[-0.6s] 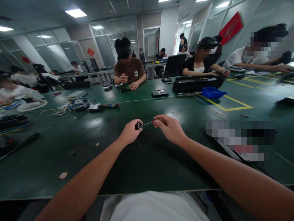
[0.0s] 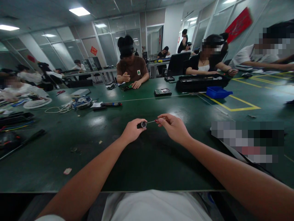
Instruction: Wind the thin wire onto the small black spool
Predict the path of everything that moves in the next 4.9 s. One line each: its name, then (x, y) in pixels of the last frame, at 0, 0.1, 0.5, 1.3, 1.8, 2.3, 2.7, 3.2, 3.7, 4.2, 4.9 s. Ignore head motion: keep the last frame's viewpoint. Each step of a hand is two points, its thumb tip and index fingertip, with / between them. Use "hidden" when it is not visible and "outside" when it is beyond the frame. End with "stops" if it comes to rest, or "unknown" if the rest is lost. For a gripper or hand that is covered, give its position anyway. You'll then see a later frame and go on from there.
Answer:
right hand: (159, 119)/(157, 119) (159, 119)/(157, 119) (156, 120)/(163, 128) (159, 122)/(155, 120) (159, 121)/(155, 118) (159, 121)/(156, 118) (160, 119)/(157, 120) (164, 114)/(163, 118) (163, 114)/(162, 117) (162, 116)/(162, 119) (164, 115)/(163, 117)

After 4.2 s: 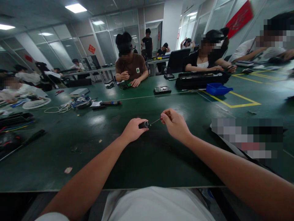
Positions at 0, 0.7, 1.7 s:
small black spool with silver rim: (145, 125) (144, 126) (147, 132)
left hand: (148, 129)/(149, 122) (150, 128)/(148, 124) (151, 135)/(153, 133)

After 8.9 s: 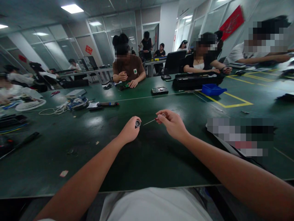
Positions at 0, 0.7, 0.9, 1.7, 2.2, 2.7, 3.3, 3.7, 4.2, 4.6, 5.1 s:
left hand: (138, 127)/(141, 122) (144, 128)/(145, 121) stops
right hand: (158, 115)/(156, 116) (157, 117)/(154, 117) (156, 118)/(154, 119) (154, 118)/(155, 120) (154, 121)/(153, 121) (157, 118)/(153, 121) (156, 118)/(152, 119) (156, 119)/(154, 113) (157, 116)/(154, 114) (157, 117)/(156, 114) (156, 117)/(154, 118)

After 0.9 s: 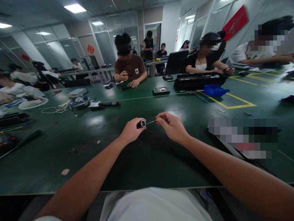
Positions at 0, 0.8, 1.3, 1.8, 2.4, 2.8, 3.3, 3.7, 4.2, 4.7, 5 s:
right hand: (158, 118)/(156, 119) (156, 118)/(156, 120) (156, 121)/(154, 121) (159, 119)/(154, 121) (157, 118)/(154, 119) (157, 119)/(155, 113) (159, 116)/(156, 114) (159, 117)/(157, 114) (158, 117)/(155, 118) (158, 119)/(154, 117) (158, 117)/(155, 120)

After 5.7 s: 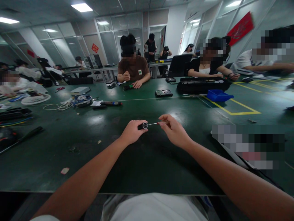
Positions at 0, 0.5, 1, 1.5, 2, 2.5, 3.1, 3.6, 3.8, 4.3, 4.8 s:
right hand: (161, 122)/(159, 120) (162, 122)/(160, 122) (163, 118)/(162, 119) (164, 117)/(163, 118) (162, 118)/(162, 121) (158, 122)/(163, 127) (161, 122)/(157, 122) (161, 120)/(156, 114) (162, 120)/(160, 109) (161, 122)/(155, 116) (160, 122)/(155, 123)

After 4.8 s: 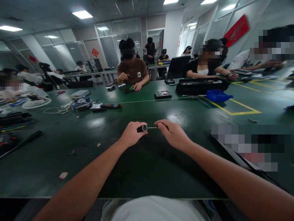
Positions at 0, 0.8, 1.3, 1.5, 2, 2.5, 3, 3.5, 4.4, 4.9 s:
right hand: (159, 124)/(154, 125) (159, 124)/(155, 120) (160, 121)/(160, 122) (165, 115)/(165, 119) (162, 117)/(162, 120) (160, 121)/(160, 124) (162, 121)/(160, 118) (164, 116)/(163, 120) (160, 123)/(159, 123) (160, 123)/(157, 123)

